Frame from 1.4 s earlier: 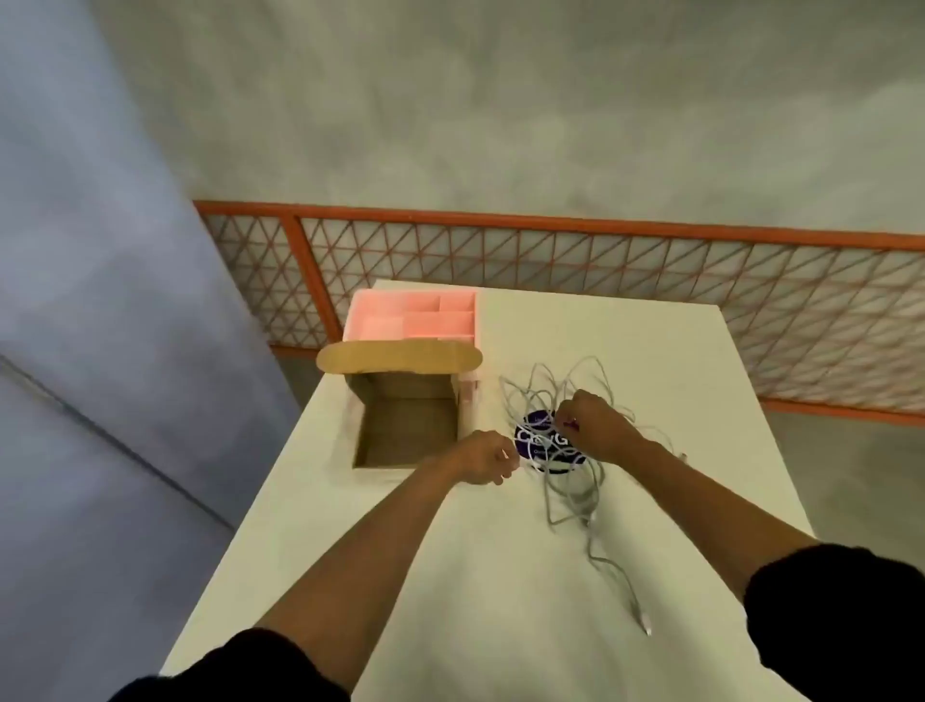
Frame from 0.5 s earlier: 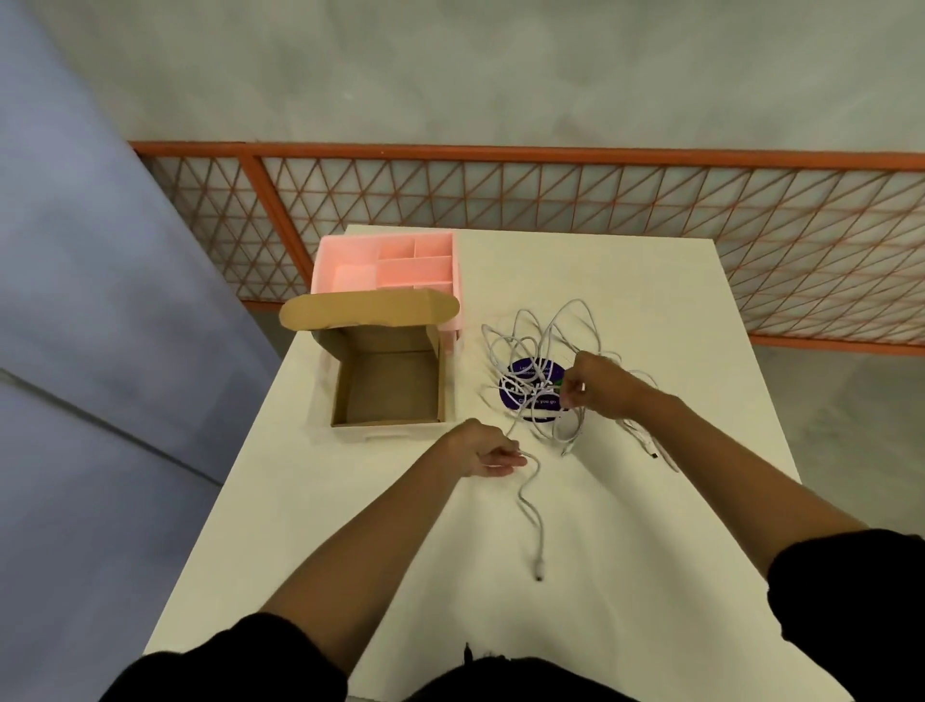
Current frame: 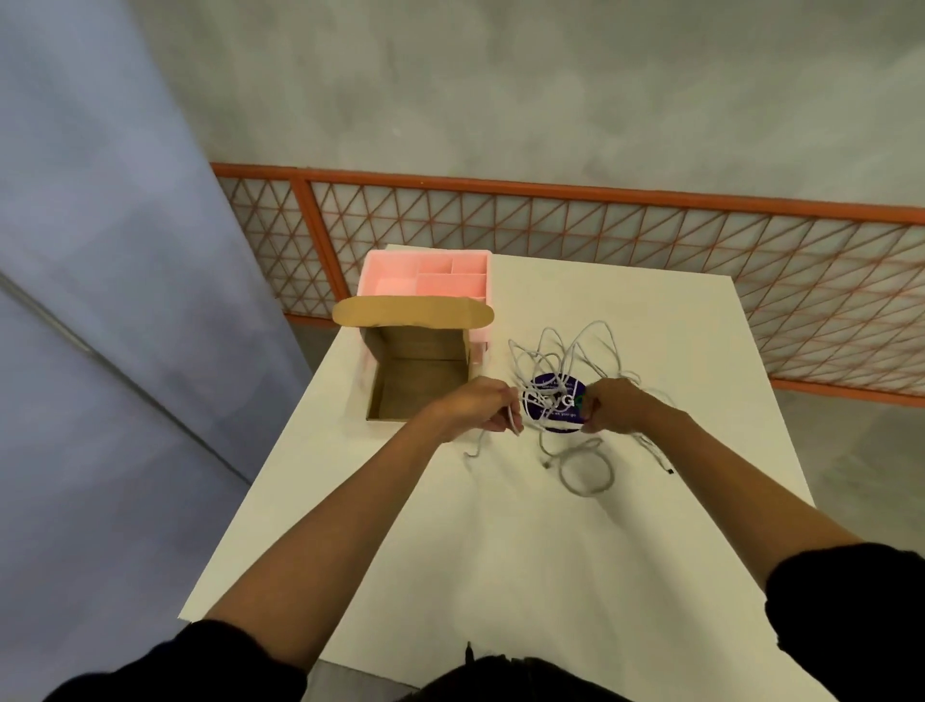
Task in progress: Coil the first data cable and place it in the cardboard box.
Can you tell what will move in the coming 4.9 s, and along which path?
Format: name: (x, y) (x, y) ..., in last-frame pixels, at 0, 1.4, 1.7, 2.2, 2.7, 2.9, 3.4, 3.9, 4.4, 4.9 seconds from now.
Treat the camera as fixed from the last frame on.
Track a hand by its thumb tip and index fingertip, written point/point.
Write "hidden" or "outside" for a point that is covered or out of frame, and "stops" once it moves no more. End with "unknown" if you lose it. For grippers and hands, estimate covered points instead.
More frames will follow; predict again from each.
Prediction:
white data cable: (556, 441) (542, 446) (535, 427) (522, 424) (540, 432) (527, 419) (499, 407) (502, 413) (497, 417) (493, 429)
left hand: (514, 388)/(520, 411) (485, 374)/(487, 383) (472, 379)/(481, 396) (473, 359)/(500, 365) (459, 366)/(492, 363) (470, 378)/(506, 381) (470, 386)/(505, 401) (472, 386)/(469, 410) (447, 359)/(482, 349) (451, 352)/(469, 339)
right hand: (586, 431)/(586, 414) (504, 449)/(500, 464) (528, 406)/(522, 417) (509, 423)/(522, 453) (477, 429)/(502, 458) (494, 395)/(518, 418) (482, 344)/(507, 362) (506, 335)/(517, 355) (503, 395)/(492, 411) (481, 407)/(483, 435)

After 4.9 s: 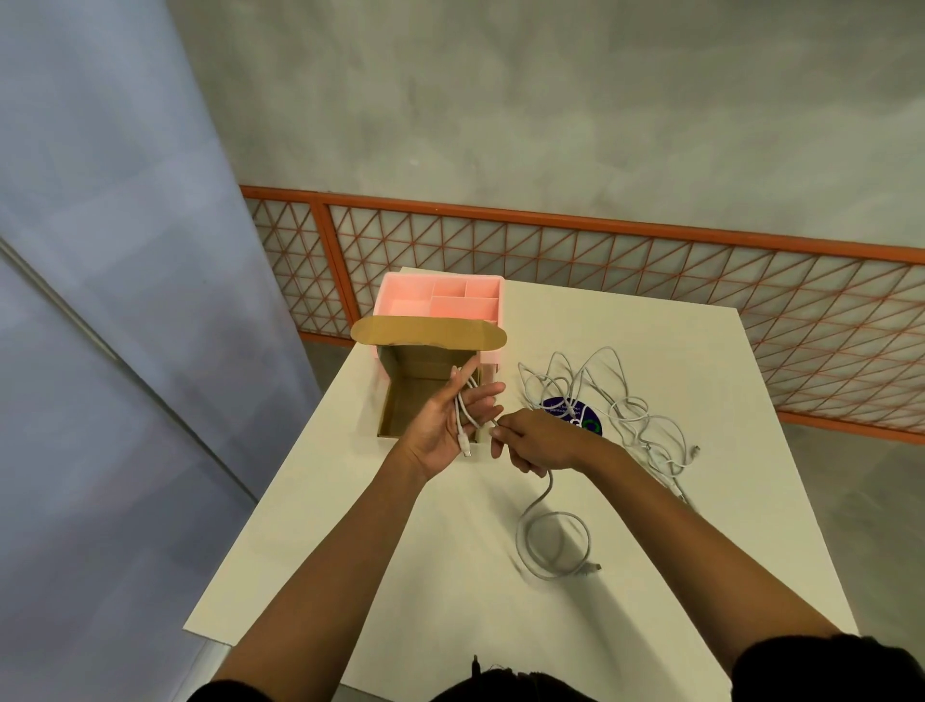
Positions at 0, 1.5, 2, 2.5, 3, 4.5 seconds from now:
white data cable: (506, 449) (512, 423) (510, 422) (492, 404) (465, 427) (488, 447)
left hand: (468, 372)/(485, 360) (503, 399)/(528, 422) (505, 397)/(535, 415) (476, 375)/(517, 382) (460, 377)/(482, 369) (500, 430)/(504, 453)
right hand: (494, 427)/(496, 454) (534, 359)/(543, 381) (540, 361)/(544, 382) (541, 371)/(543, 399) (485, 455)/(494, 487) (514, 413)/(530, 427)

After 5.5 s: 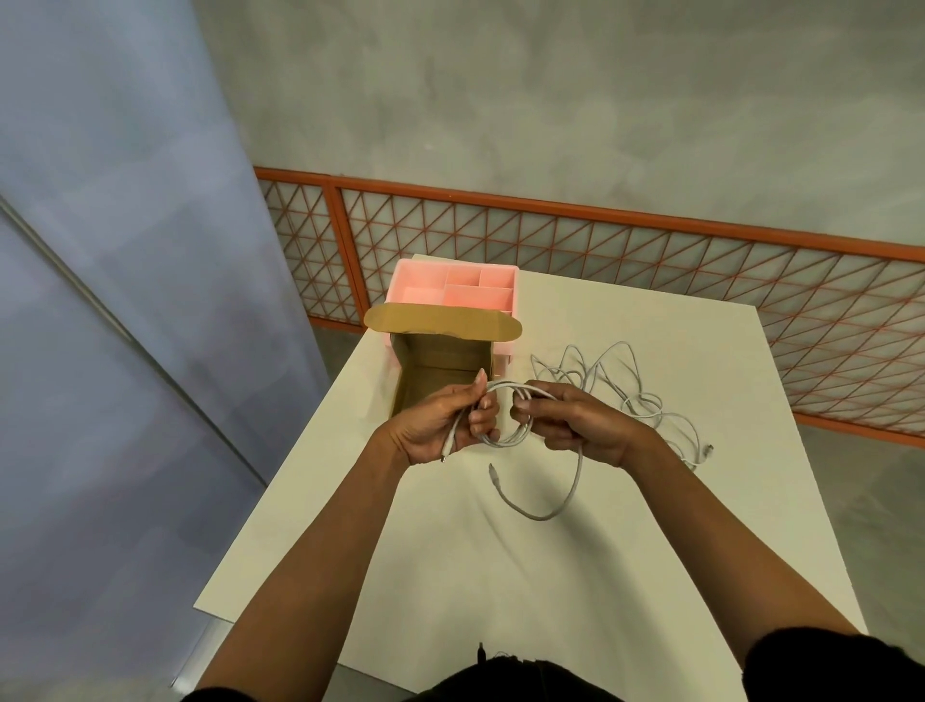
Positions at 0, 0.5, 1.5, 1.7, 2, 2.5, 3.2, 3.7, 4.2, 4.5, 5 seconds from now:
white data cable: (506, 423) (510, 424) (498, 416) (499, 416) (485, 413) (479, 410) (493, 424) (492, 422) (493, 412) (482, 408) (481, 402)
left hand: (494, 374)/(493, 406) (496, 376)/(491, 408) (480, 371)/(464, 399) (482, 373)/(467, 404) (472, 377)/(457, 408) (469, 379)/(451, 409) (486, 391)/(472, 419) (487, 388)/(475, 416) (482, 377)/(485, 400) (473, 385)/(471, 408) (464, 375)/(467, 401)
right hand: (515, 406)/(518, 410) (518, 394)/(523, 412) (547, 400)/(546, 416) (538, 445)/(549, 450) (568, 412)/(557, 415) (564, 381)/(547, 379) (503, 391)/(499, 411) (511, 437)/(507, 422) (526, 420)/(507, 417) (532, 348)/(510, 357) (575, 304)/(581, 323)

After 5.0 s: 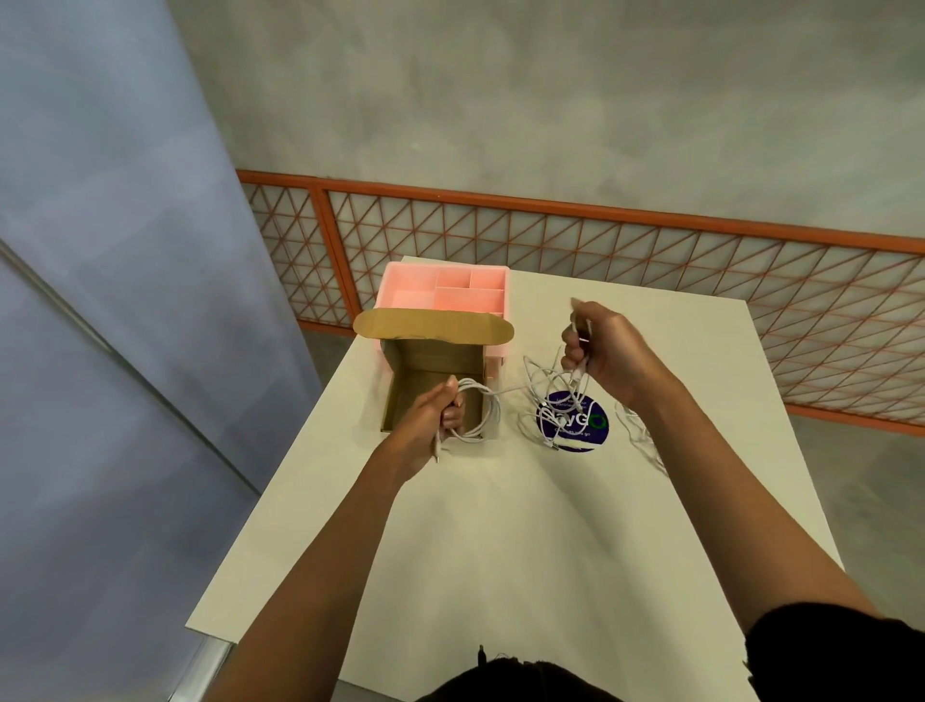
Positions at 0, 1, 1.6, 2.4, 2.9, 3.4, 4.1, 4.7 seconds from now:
white data cable: (474, 408) (477, 414) (480, 424) (461, 400) (482, 406) (481, 415) (459, 404) (431, 411)
left hand: (456, 380)/(461, 407) (474, 374)/(479, 403) (468, 386)/(482, 410) (452, 372)/(462, 386) (481, 383)/(490, 395) (483, 390)/(491, 403) (456, 380)/(456, 389) (423, 388)/(424, 396)
right hand: (567, 306)/(574, 325) (493, 409)/(487, 409) (512, 388)/(506, 399) (566, 382)/(545, 390) (528, 381)/(518, 380) (492, 403)/(491, 407) (497, 418)/(483, 414) (547, 348)/(525, 360)

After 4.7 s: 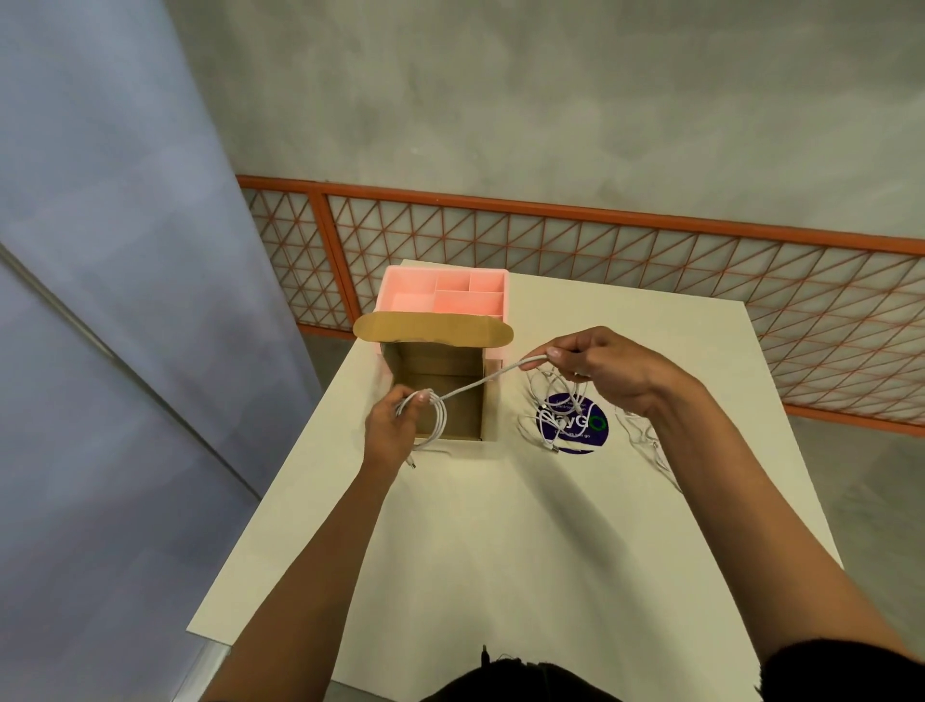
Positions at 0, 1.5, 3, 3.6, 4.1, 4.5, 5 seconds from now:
white data cable: (431, 414) (442, 405) (451, 407) (421, 422) (427, 420) (431, 427) (453, 437)
left hand: (423, 391)/(424, 399) (451, 384)/(450, 372) (455, 381)/(453, 375) (423, 397)/(422, 391) (430, 396)/(428, 389) (431, 405)/(430, 404) (476, 435)/(476, 413)
right hand: (546, 350)/(524, 362) (571, 389)/(562, 397) (481, 444)/(468, 429) (495, 465)/(495, 461) (517, 426)/(520, 438) (529, 387)/(537, 409) (559, 378)/(551, 398)

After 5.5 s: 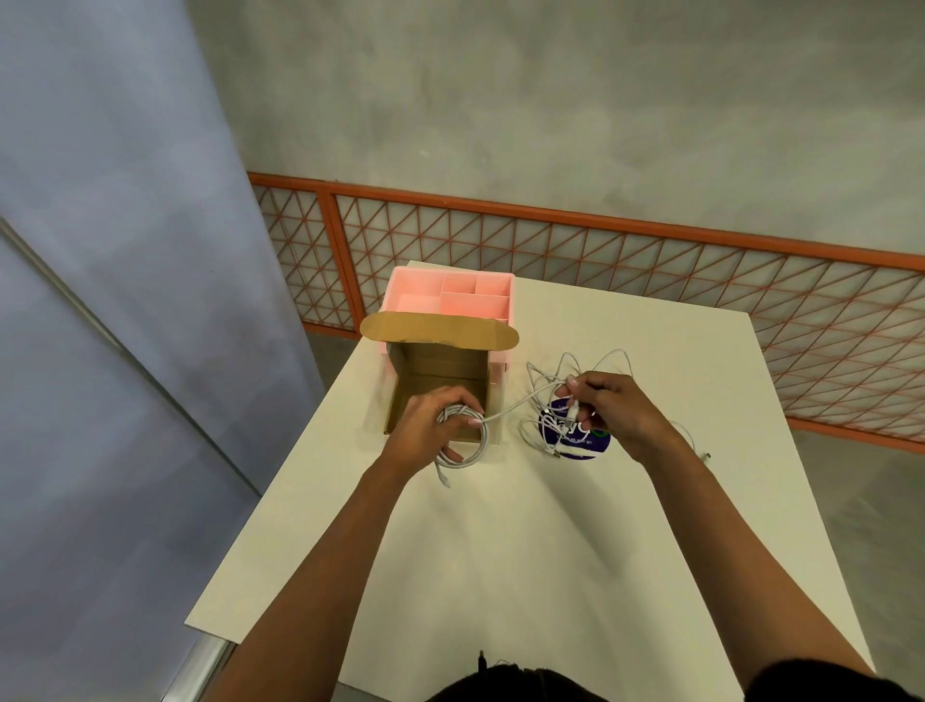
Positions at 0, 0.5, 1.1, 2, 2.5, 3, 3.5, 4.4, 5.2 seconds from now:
white data cable: (462, 434) (478, 423) (476, 430) (461, 431) (467, 434) (469, 433) (467, 432) (475, 423) (481, 429)
left hand: (477, 421)/(482, 415) (490, 399)/(490, 397) (486, 406)/(482, 405) (468, 399)/(453, 409) (481, 403)/(466, 411) (457, 428)/(475, 412) (469, 413)/(486, 402) (481, 404)/(484, 392) (495, 414)/(495, 405)
right hand: (569, 381)/(558, 396) (547, 409)/(540, 410) (493, 415)/(481, 427) (505, 472)/(487, 459) (489, 454)/(500, 460) (490, 440)/(501, 462) (527, 407)/(526, 430) (511, 420)/(499, 419) (502, 435)/(496, 445)

